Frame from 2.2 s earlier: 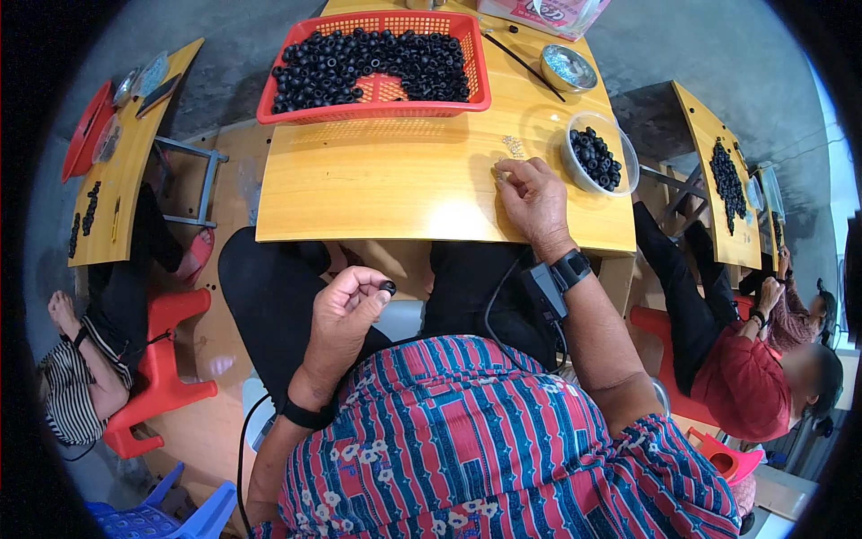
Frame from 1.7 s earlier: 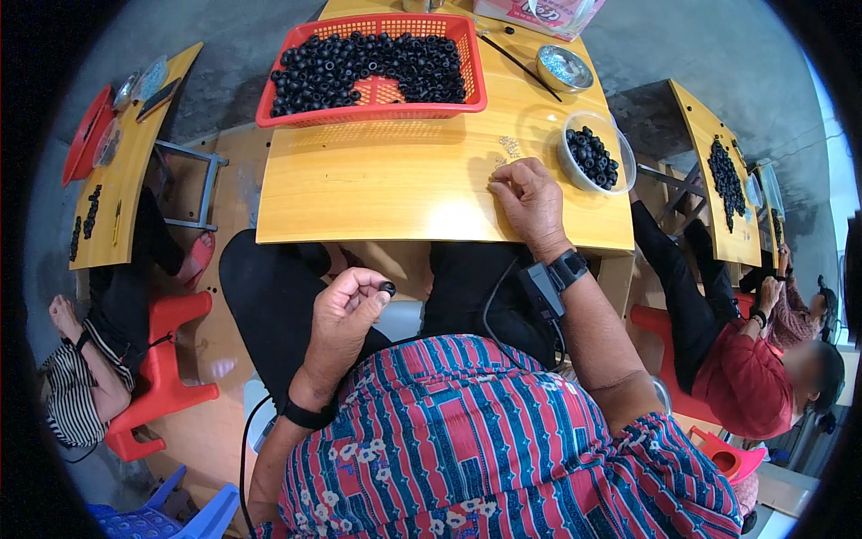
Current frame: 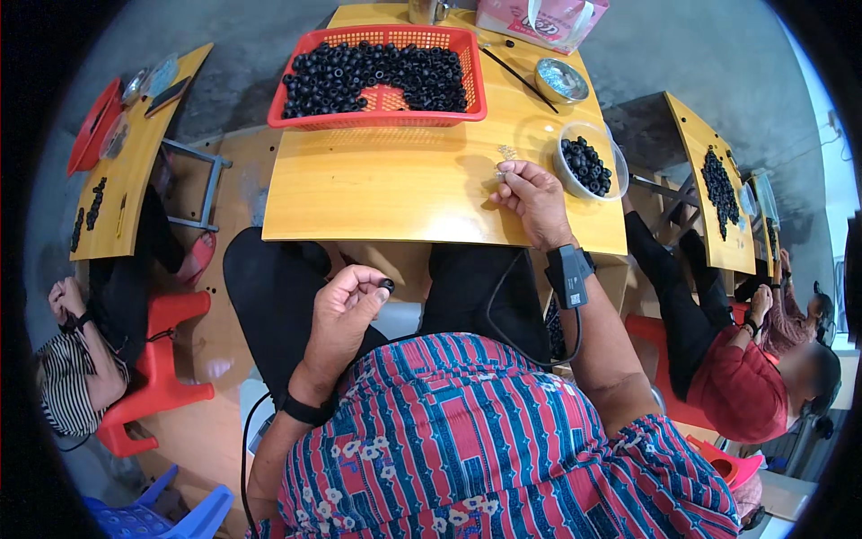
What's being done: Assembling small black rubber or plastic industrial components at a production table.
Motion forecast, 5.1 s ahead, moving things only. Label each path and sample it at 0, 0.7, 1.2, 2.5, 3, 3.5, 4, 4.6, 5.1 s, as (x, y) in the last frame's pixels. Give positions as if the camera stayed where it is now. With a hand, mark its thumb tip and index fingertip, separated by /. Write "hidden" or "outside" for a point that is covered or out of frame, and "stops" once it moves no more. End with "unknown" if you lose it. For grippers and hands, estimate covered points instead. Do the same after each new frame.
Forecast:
tiny metal spring: (500, 174) (453, 191) (453, 191) (470, 163) (465, 177) (465, 177) (465, 177) hidden hidden
right hand: (507, 173)/(498, 170) (513, 183)/(511, 173) (471, 194)/(462, 181) (484, 165)/(478, 147) (505, 196)/(500, 175) (478, 182)/(477, 170) (479, 176)/(476, 164) (514, 182)/(511, 159) (526, 189)/(527, 176)

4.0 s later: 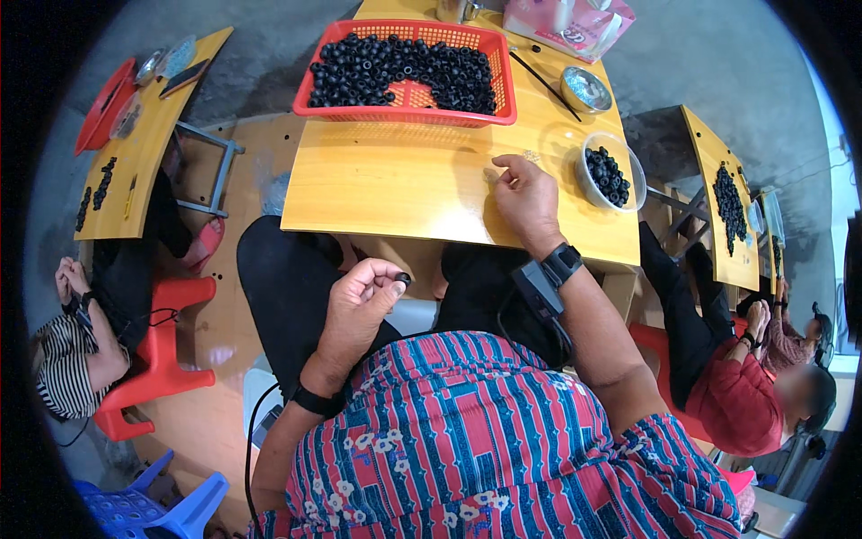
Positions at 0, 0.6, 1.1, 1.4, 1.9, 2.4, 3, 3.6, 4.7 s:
black round plastic cap: (403, 278) (397, 276) (399, 279) (401, 280) (398, 281) (401, 274) (403, 277) (401, 276) (399, 245)
tiny metal spring: (490, 175) hidden hidden hidden hidden hidden (410, 248) hidden hidden
left hand: (402, 284)/(402, 277) (394, 283)/(397, 275) (398, 286)/(400, 277) (397, 287)/(399, 280) (396, 287)/(398, 279) (398, 282)/(400, 273) (399, 285)/(403, 274) (400, 281)/(402, 270) (398, 255)/(399, 244)
right hand: (502, 178)/(498, 166) (536, 187)/(534, 163) (545, 194)/(547, 182) (545, 184)/(545, 174) (514, 144)/(508, 144) (508, 140)/(502, 133) (427, 246)/(417, 244) (411, 275)/(399, 267) (456, 149)/(448, 143)

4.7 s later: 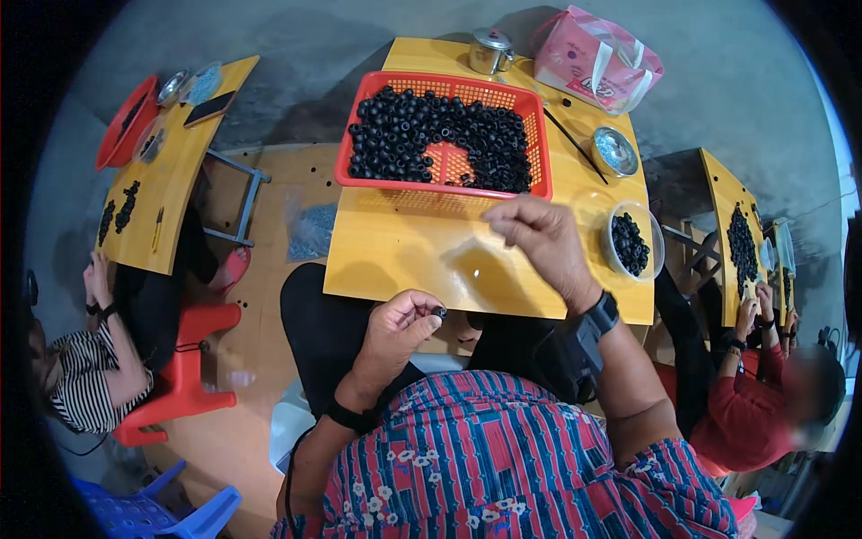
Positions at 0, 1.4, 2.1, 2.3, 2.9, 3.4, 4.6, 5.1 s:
black round plastic cap: (439, 311) (424, 307) (427, 321) stops
small black plastic insert: hidden (462, 251) (438, 315) (436, 313) (438, 315) stops
left hand: (438, 321)/(439, 310) (421, 316)/(425, 305) (424, 329)/(429, 318) stops
right hand: (497, 226)/(489, 220) (469, 250)/(456, 239) (448, 315)/(432, 303) (445, 313)/(430, 302) (446, 315)/(431, 306) (443, 319)/(431, 312) (443, 317)/(429, 309) (439, 320)/(428, 316)

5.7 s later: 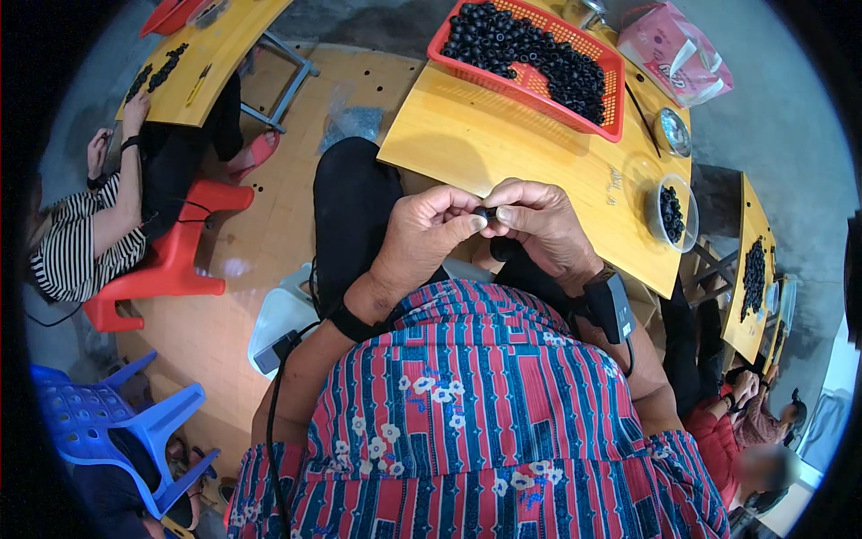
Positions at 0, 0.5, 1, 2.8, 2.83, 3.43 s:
left hand: (482, 217)/(484, 208) (478, 221)/(480, 210) (477, 227)/(481, 212) (481, 224)/(483, 186) stops
right hand: (503, 211)/(489, 202) (504, 211)/(481, 196) (503, 214)/(479, 192) (487, 210)/(468, 217) (484, 213)/(466, 219) (476, 215)/(462, 221)

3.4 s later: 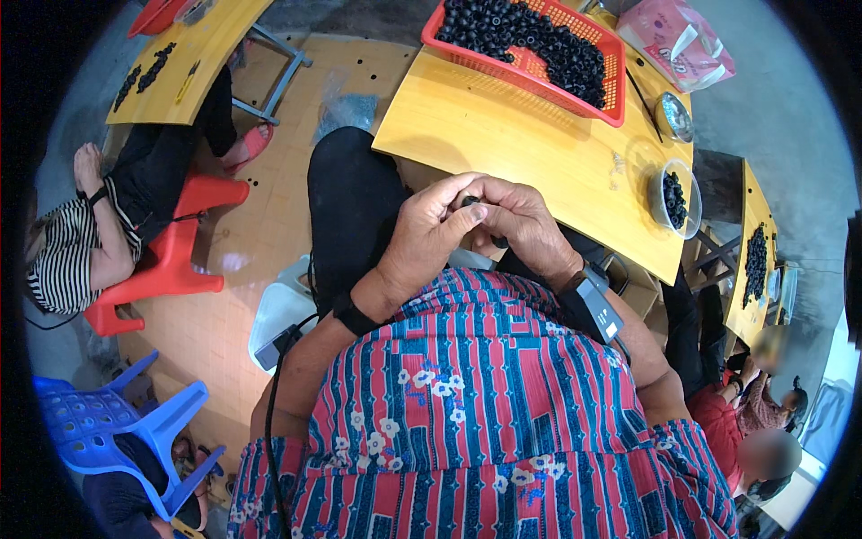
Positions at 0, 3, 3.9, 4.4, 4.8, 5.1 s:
left hand: (481, 213)/(482, 179) (469, 219)/(479, 191) (436, 200)/(444, 175) (428, 202)/(436, 177) stops

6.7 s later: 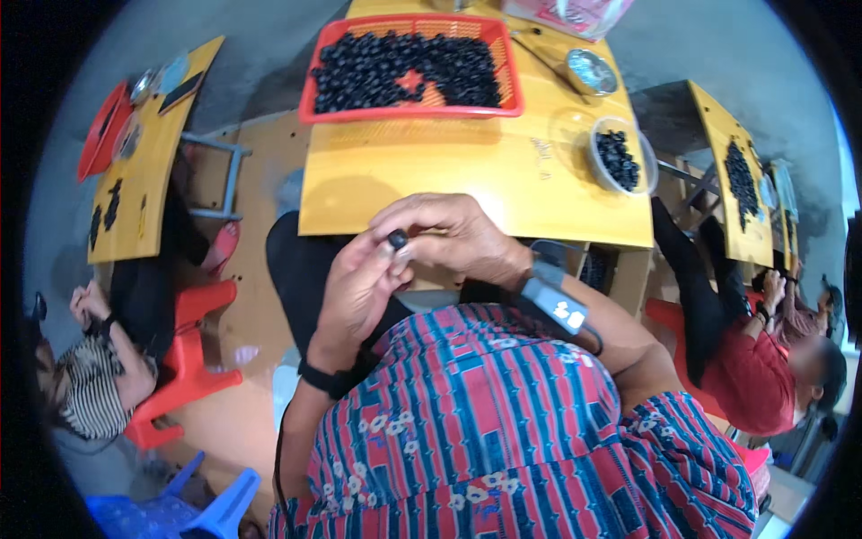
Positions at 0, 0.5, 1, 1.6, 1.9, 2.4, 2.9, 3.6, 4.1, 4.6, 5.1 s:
black round plastic cap: (397, 239) (408, 256) (416, 272) (409, 262) (410, 261) (413, 252) (423, 249) (422, 255) (418, 249) (416, 266) (423, 269)
left hand: (388, 242)/(402, 227) (455, 287)/(465, 285) (404, 251)/(426, 241) (402, 251)/(410, 222) (404, 254)/(412, 218) (407, 252)/(408, 215) (408, 250)/(412, 222) (413, 257)/(418, 226) (408, 250)/(416, 218) (412, 268)/(414, 237) (420, 268)/(423, 240)
right hand: (402, 254)/(384, 239) (439, 245)/(419, 291) (448, 227)/(419, 239) (421, 271)/(408, 243) (421, 275)/(406, 247) (424, 261)/(412, 243) (430, 260)/(418, 245) (432, 253)/(417, 245) (425, 265)/(412, 244) (491, 217)/(488, 213) (548, 186)/(548, 177)

